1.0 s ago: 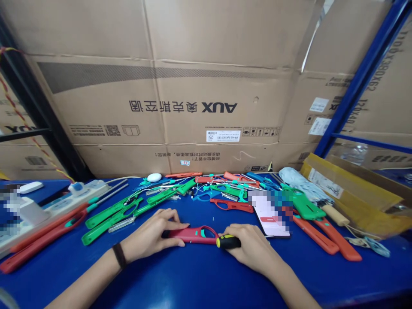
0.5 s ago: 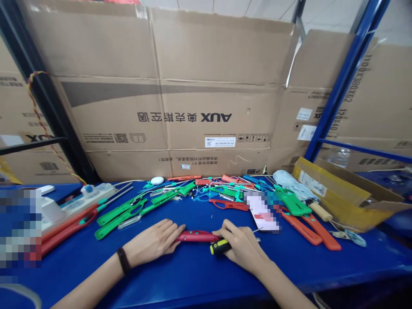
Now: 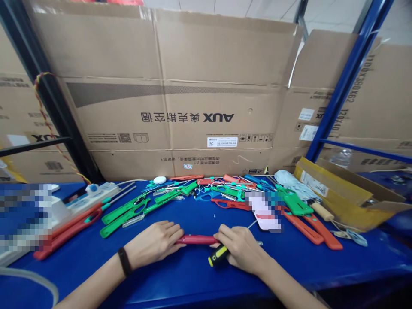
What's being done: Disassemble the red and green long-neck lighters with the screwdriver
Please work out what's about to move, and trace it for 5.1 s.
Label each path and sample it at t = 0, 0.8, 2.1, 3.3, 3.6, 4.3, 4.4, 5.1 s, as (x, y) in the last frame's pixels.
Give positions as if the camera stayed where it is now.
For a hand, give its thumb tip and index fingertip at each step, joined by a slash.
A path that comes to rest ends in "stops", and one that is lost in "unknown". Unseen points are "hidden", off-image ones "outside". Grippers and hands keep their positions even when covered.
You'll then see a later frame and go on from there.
red long-neck lighter: (201, 240) (182, 207) (185, 214) (186, 215) (195, 204) (184, 204) (185, 202) (202, 235)
black and yellow screwdriver: (221, 253) (211, 222) (210, 210) stops
left hand: (187, 244)/(181, 240) (190, 195)/(191, 204) (194, 200)/(195, 209) (194, 199)/(195, 209) (193, 200)/(204, 213) (174, 199)/(179, 222) (165, 201)/(175, 223) (187, 226)/(188, 220)
right hand: (228, 245)/(216, 241) (204, 228)/(206, 217) (196, 187)/(195, 187) (193, 192)/(190, 188) (208, 181)/(204, 178) (202, 186)/(204, 185) (202, 188)/(205, 186) (245, 230)/(238, 231)

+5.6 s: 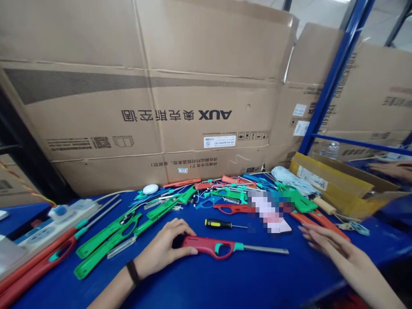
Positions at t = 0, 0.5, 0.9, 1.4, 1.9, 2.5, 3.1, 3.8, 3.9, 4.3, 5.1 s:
black and yellow screwdriver: (222, 224) (218, 226) (222, 218) (217, 196) (214, 202) (218, 196) (209, 207) (208, 209) (207, 209) (205, 211) (197, 210)
left hand: (198, 252)/(196, 242) (199, 203)/(200, 201) (199, 200)/(199, 201) (185, 226)/(183, 230) (188, 238)/(188, 244) (191, 252)/(192, 248) (200, 258)/(200, 236) (201, 257)/(201, 238) stops
right hand: (305, 236)/(298, 229) (215, 229)/(212, 220) (216, 221)/(214, 214) (208, 197)/(209, 188) (207, 206)/(207, 196) (213, 202)/(215, 190) (209, 206)/(210, 197) (206, 209)/(208, 199) (205, 209)/(207, 200) (203, 213)/(205, 203) (195, 196)/(189, 196)

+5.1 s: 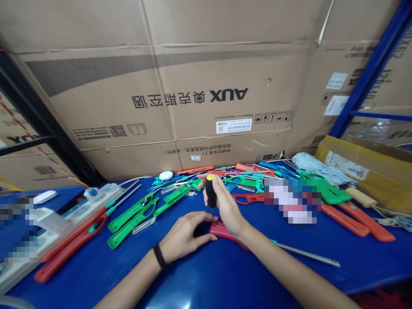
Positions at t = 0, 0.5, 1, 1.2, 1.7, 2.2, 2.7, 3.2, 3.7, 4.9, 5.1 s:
red long-neck lighter: (232, 236) (235, 237) (240, 238) (240, 237) (240, 238) (241, 239) (241, 240) (240, 244) (240, 244) (234, 245) (234, 245)
black and yellow screwdriver: (211, 195) (210, 197) (212, 199) (213, 199) (212, 209) (210, 206) (217, 208) (216, 206) (209, 207) (197, 207) (203, 203)
left hand: (217, 238)/(216, 223) (217, 239)/(216, 223) (217, 239)/(217, 223) (218, 240)/(217, 223) (219, 239)/(219, 224) (217, 224)/(224, 224) (222, 236)/(227, 222) (221, 236)/(227, 222) (217, 227)/(223, 229) (210, 221)/(215, 228) (211, 222)/(219, 223)
right hand: (208, 181)/(202, 181) (198, 190)/(201, 184) (195, 208)/(198, 191) (206, 206)/(208, 197) (190, 194)/(215, 196) (213, 206)/(207, 199) (195, 187)/(218, 193) (212, 208)/(218, 199) (204, 211)/(188, 193) (196, 210)/(181, 188) (196, 212)/(190, 192)

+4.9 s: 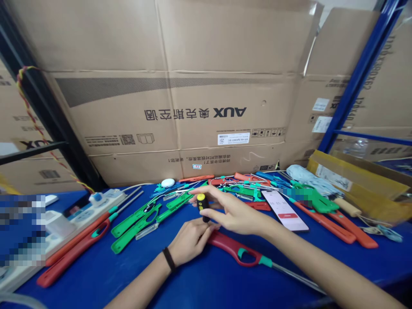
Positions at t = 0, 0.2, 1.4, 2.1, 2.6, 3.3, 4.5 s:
red long-neck lighter: (234, 249) (234, 249) (92, 233) (114, 238) stops
black and yellow screwdriver: (204, 209) (208, 207) (265, 197) (260, 202) (258, 203) stops
green lighter shell half: hidden hidden (200, 191) (200, 191) (200, 187) (206, 215) (210, 219)
left hand: (212, 227)/(216, 234) (212, 228)/(220, 229) (71, 246)/(64, 252) (193, 201)/(191, 195) (194, 189)/(203, 184) (193, 207)/(192, 209) (167, 194)/(165, 192)
right hand: (203, 212)/(190, 192) (203, 215)/(197, 196) (270, 175)/(271, 187) (259, 177)/(259, 190) (254, 180)/(257, 192) (253, 181)/(257, 193) (251, 183)/(256, 193)

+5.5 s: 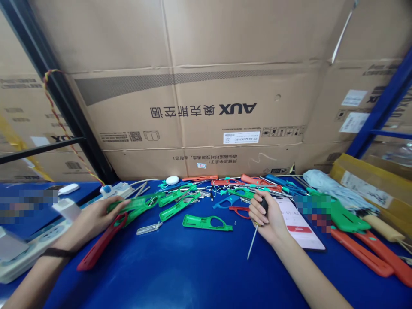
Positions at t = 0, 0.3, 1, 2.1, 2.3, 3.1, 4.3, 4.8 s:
black and yellow screwdriver: (261, 213) (262, 213) (256, 208) (246, 226) (244, 227) (245, 225) (252, 229) (252, 229)
green lighter shell half: (132, 207) (180, 246) (235, 245) (228, 251) stops
metal lighter neck with wires: hidden hidden hidden hidden hidden hidden (230, 193) (261, 238)
left hand: (133, 202)/(126, 208) (170, 236)/(161, 238) (233, 247)/(237, 219) (178, 198)/(179, 199) (197, 201)/(199, 201) (228, 183)/(226, 178) (210, 172)/(206, 173) (217, 256)/(219, 244)
right hand: (255, 190)/(262, 201) (256, 189)/(263, 200) (239, 201)/(243, 206) (235, 230)/(234, 227) (233, 232)/(231, 227) (233, 229)/(228, 225) (230, 201)/(226, 200) (263, 237)/(262, 242)

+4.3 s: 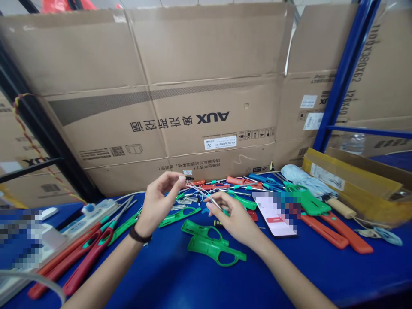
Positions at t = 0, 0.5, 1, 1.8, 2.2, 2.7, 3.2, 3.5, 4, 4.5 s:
metal lighter neck with wires: (207, 196) (240, 233) (212, 214) (214, 223) (215, 223) (213, 225) (213, 227) (214, 231) (213, 232) (214, 234)
left hand: (187, 179)/(186, 180) (203, 258)/(205, 246) (191, 233)/(191, 227) (193, 233)/(195, 227) (192, 232)/(197, 227) (193, 228)/(198, 224) (193, 231)/(200, 226) (193, 229)/(201, 223) (194, 230)/(200, 228) (191, 236)/(203, 229)
right hand: (208, 203)/(206, 203) (239, 232)/(239, 236) (209, 214)/(209, 216) (217, 224)/(214, 225) (217, 223)/(215, 225) (214, 226)/(214, 230) (218, 229)/(216, 231) (212, 230)/(215, 232) (214, 233)/(214, 235) (217, 234)/(214, 235)

